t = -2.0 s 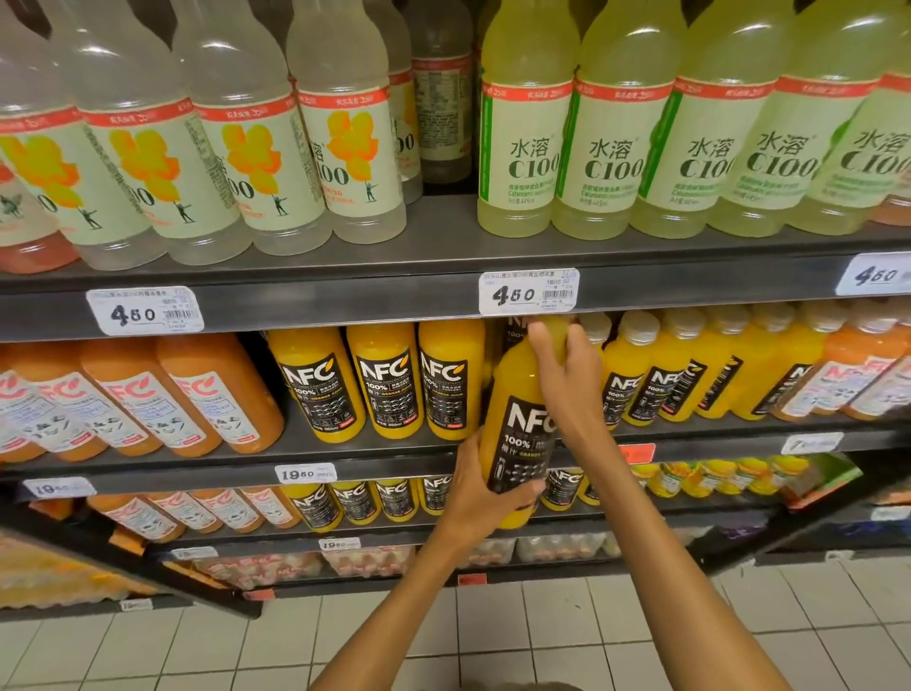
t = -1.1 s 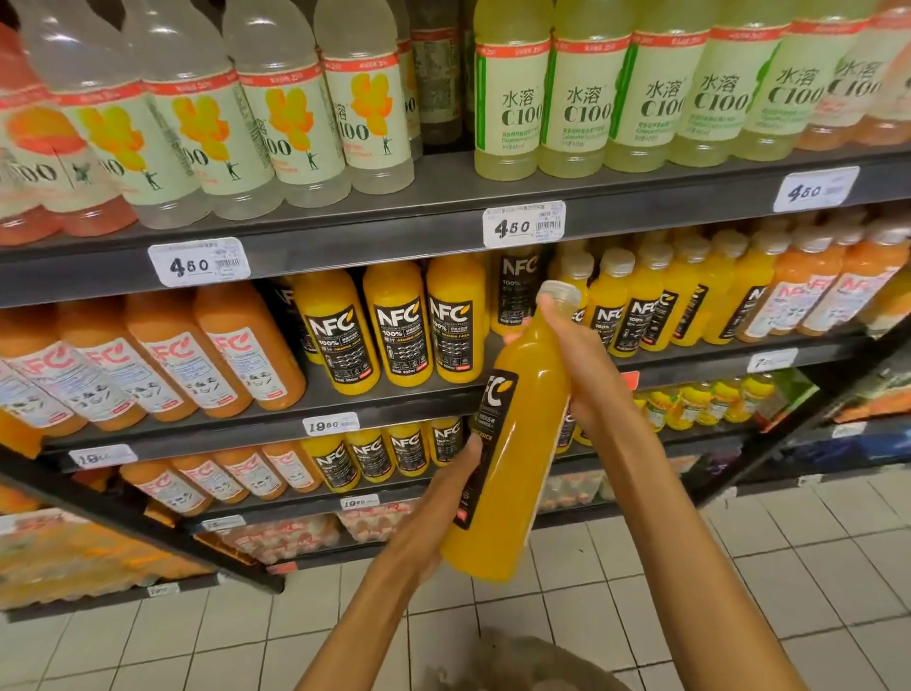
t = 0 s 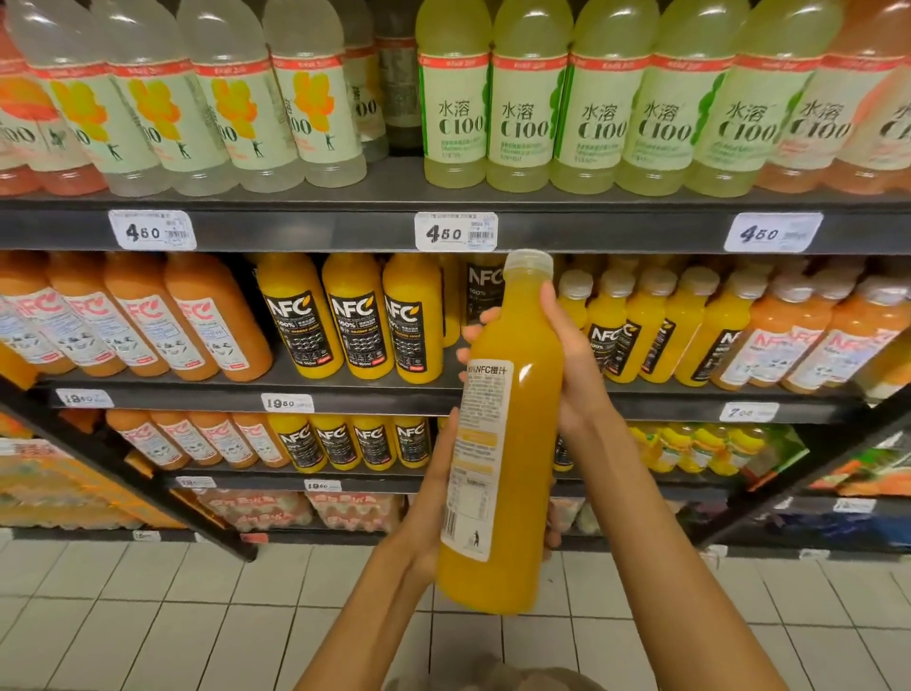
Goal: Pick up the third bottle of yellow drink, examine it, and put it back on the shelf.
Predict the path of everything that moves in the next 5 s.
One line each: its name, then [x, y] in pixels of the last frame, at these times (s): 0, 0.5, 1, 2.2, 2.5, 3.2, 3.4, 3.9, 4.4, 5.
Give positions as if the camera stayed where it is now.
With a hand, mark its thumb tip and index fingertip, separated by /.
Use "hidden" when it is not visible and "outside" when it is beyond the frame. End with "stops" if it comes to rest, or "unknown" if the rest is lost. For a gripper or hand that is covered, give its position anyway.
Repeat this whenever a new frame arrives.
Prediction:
large NFC orange juice bottle: [505, 439] [488, 428] [498, 417] [474, 402] [483, 404] [501, 368] [507, 380] [488, 363] [499, 370] [491, 372]
left hand: [474, 420]/[549, 472] [444, 408]/[501, 429] [467, 398]/[509, 426] [449, 430]/[468, 418] [471, 461]/[472, 414] [502, 453]/[483, 379] [507, 487]/[493, 410] [456, 399]/[493, 396] [445, 373]/[487, 384] [443, 357]/[492, 367]
right hand: [535, 286]/[475, 320] [506, 297]/[485, 322] [511, 289]/[492, 312] [495, 281]/[490, 298] [490, 300]/[490, 306] [471, 357]/[470, 307] [500, 290]/[460, 290] [503, 256]/[484, 283] [504, 267]/[485, 281] [504, 262]/[473, 262]

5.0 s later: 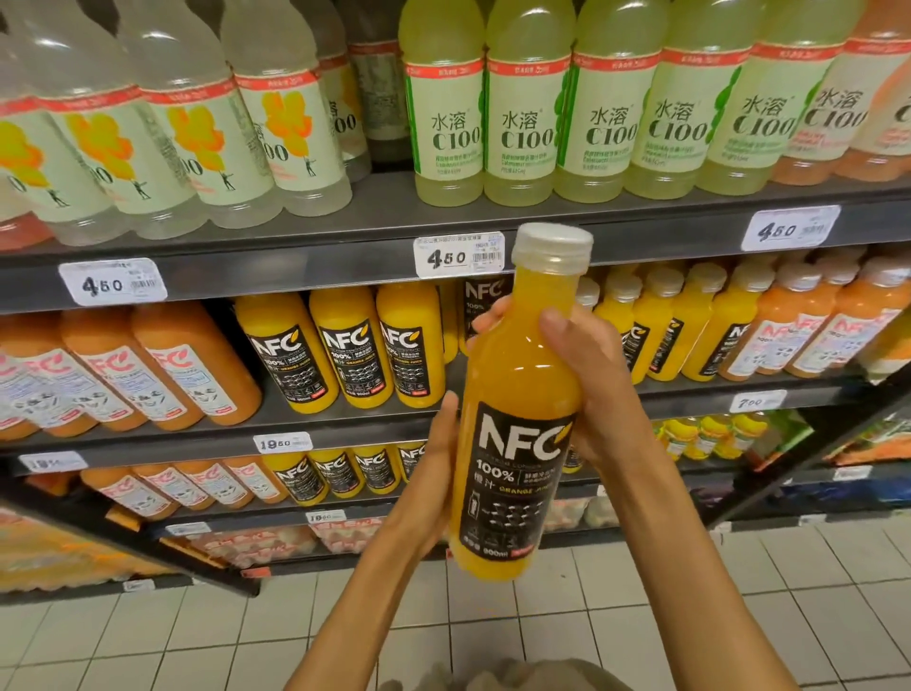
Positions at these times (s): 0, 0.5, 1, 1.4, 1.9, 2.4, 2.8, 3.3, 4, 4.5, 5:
large NFC orange juice bottle: [521, 413] [527, 399] [524, 419] [528, 448] [539, 471] [534, 465] [529, 457] [535, 413] [550, 400] [545, 406] [551, 381]
left hand: [459, 393]/[512, 398] [462, 405]/[491, 402] [469, 423]/[522, 430] [483, 436]/[518, 448] [527, 474]/[551, 472] [535, 486]/[540, 477] [548, 522]/[512, 447] [559, 505]/[514, 408] [535, 491]/[516, 411] [485, 420]/[521, 421] [504, 442]/[535, 419]
right hand: [538, 302]/[496, 299] [545, 364]/[494, 314] [543, 323]/[507, 308] [545, 305]/[514, 326] [544, 348]/[505, 372] [543, 335]/[512, 359] [528, 342]/[526, 352] [536, 364]/[514, 315] [579, 288]/[560, 253] [570, 313]/[543, 265] [559, 280]/[556, 259]

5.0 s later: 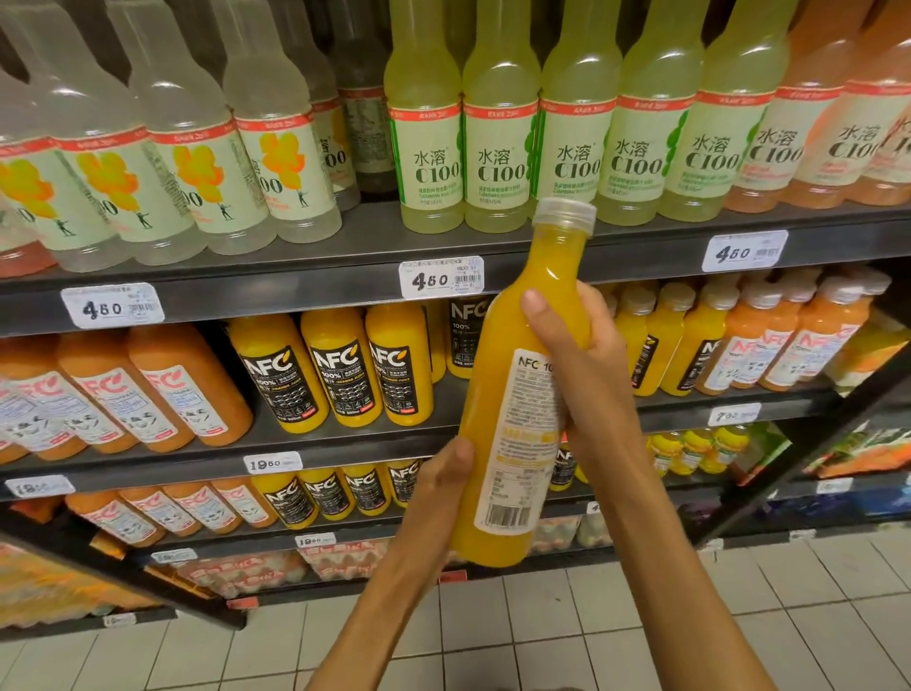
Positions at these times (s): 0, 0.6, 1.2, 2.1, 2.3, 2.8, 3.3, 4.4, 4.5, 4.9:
large NFC orange juice bottle: [525, 392] [520, 406] [525, 422] [536, 413] [526, 417] [516, 470] [506, 473] [485, 442] [488, 443] [493, 445]
left hand: [482, 449]/[514, 430] [468, 467]/[508, 440] [472, 440]/[527, 449] [481, 452]/[501, 424] [477, 454]/[513, 459] [491, 461]/[525, 464] [455, 454]/[504, 462] [486, 474]/[480, 444] [488, 476]/[480, 443] [534, 497]/[474, 436]
right hand: [527, 298]/[528, 280] [555, 304]/[530, 279] [544, 321]/[514, 305] [525, 401]/[507, 342] [540, 347]/[517, 311] [521, 343]/[497, 357] [493, 359]/[479, 386] [489, 339]/[474, 348] [494, 341]/[478, 347] [481, 357]/[486, 358]

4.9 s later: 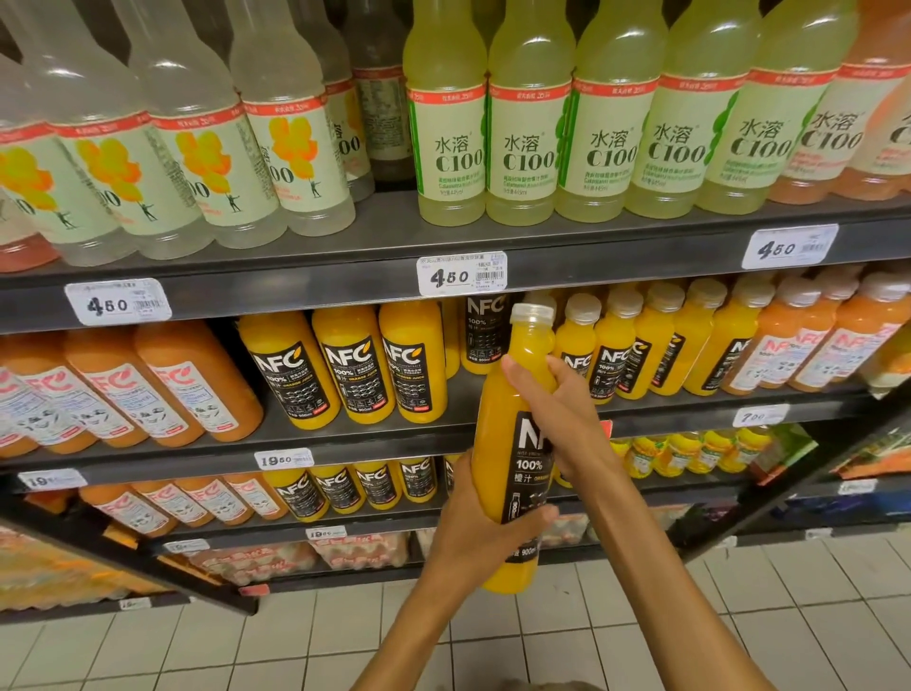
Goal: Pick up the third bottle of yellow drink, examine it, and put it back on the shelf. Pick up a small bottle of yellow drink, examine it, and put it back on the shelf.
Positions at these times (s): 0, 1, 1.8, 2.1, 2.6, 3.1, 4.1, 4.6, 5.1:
large NFC orange juice bottle: [515, 453] [493, 391] [485, 359] [480, 357] stops
small NFC orange juice bottle: [535, 333] [535, 333] [535, 333] [535, 333] [535, 333] [538, 350] [579, 375] [574, 425] [568, 468]
left hand: [557, 507]/[493, 439] [500, 441]/[457, 395] [499, 406]/[456, 391] [501, 397]/[452, 396] [483, 393]/[476, 395] [475, 417]/[462, 401] [565, 439]/[522, 385] [579, 472]/[567, 447] [533, 455]/[594, 506]
right hand: [502, 358]/[506, 358] [484, 320]/[493, 317] [473, 317]/[487, 312] [476, 312]/[479, 314] [473, 311]/[482, 344] [524, 312]/[526, 329] [557, 326]/[566, 299] [595, 306]/[553, 309] [607, 335]/[559, 342]

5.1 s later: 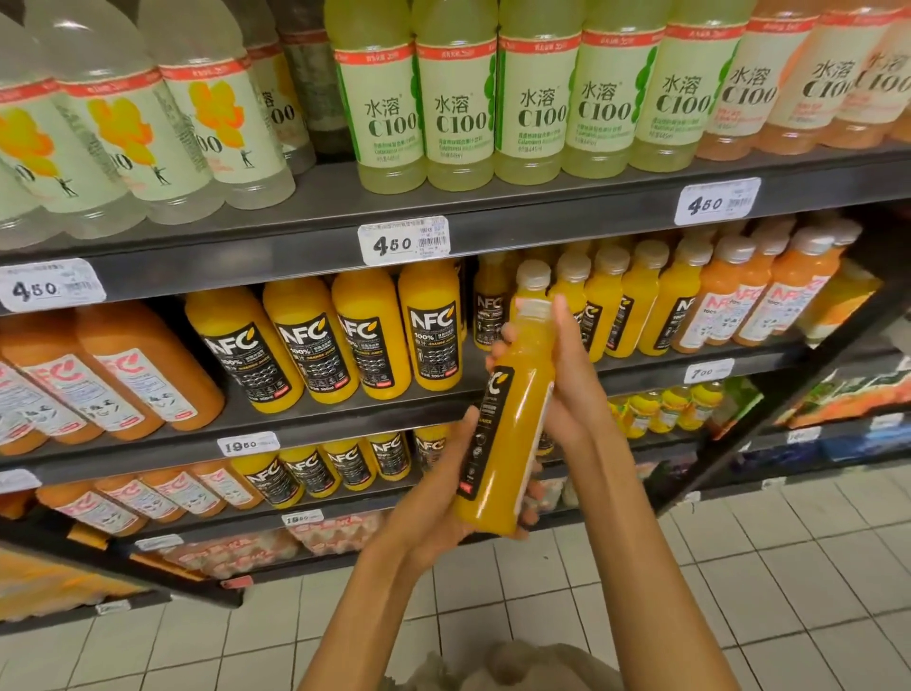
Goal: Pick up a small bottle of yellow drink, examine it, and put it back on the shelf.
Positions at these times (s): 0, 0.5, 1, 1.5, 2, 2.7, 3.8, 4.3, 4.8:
small NFC orange juice bottle: [510, 419] [538, 407] [589, 400] [576, 388] [579, 393] [586, 415] [559, 366] [596, 374] [588, 395]
left hand: [481, 412]/[544, 458] [504, 402]/[574, 438] [562, 395]/[643, 446] [552, 365]/[607, 400] [555, 372]/[595, 403] [585, 388]/[637, 419] [505, 353]/[553, 358] [546, 358]/[607, 372] [551, 376]/[606, 405]
right hand: [547, 293]/[505, 304] [580, 258]/[538, 281] [589, 264]/[558, 281] [587, 249]/[555, 263] [594, 253]/[565, 273] [558, 317]/[536, 343] [608, 305]/[539, 273] [640, 283]/[569, 252] [594, 273]/[589, 293]

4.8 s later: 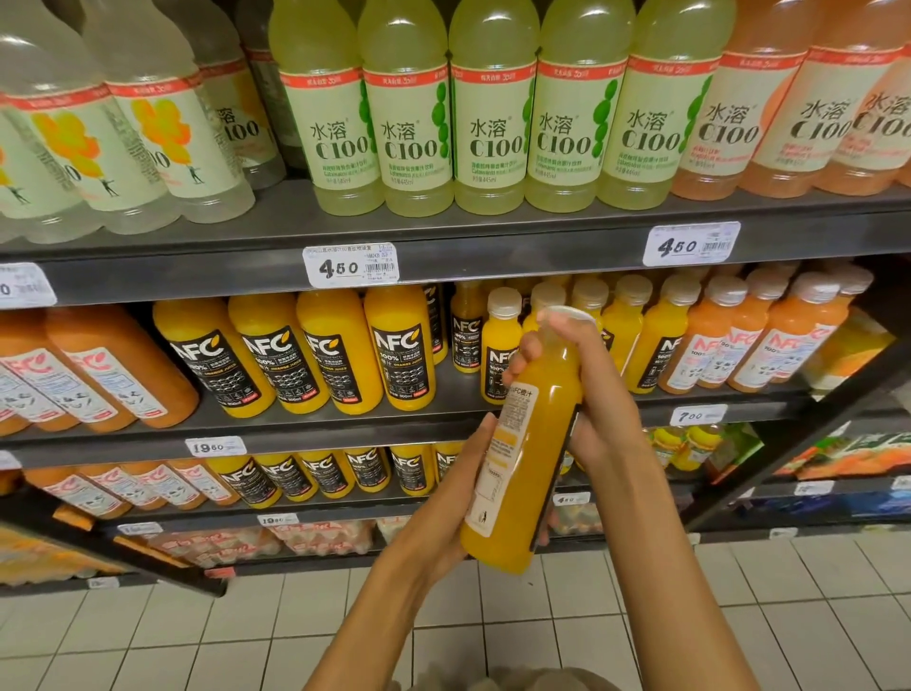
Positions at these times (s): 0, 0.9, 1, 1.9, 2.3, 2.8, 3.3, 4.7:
small NFC orange juice bottle: [528, 442] [525, 415] [529, 420] [526, 433] [528, 449] [535, 455] [530, 417] [537, 414]
left hand: [489, 418]/[549, 453] [485, 409]/[520, 428] [484, 413]/[520, 431] [497, 421]/[534, 430] [500, 425]/[568, 475] [534, 453]/[569, 471] [487, 409]/[548, 430] [492, 415]/[539, 422]
right hand: [536, 316]/[528, 337] [544, 297]/[536, 301] [546, 301]/[538, 310] [551, 305]/[529, 325] [542, 333]/[504, 364] [539, 349]/[502, 372] [567, 310]/[538, 274] [565, 285]/[528, 292]

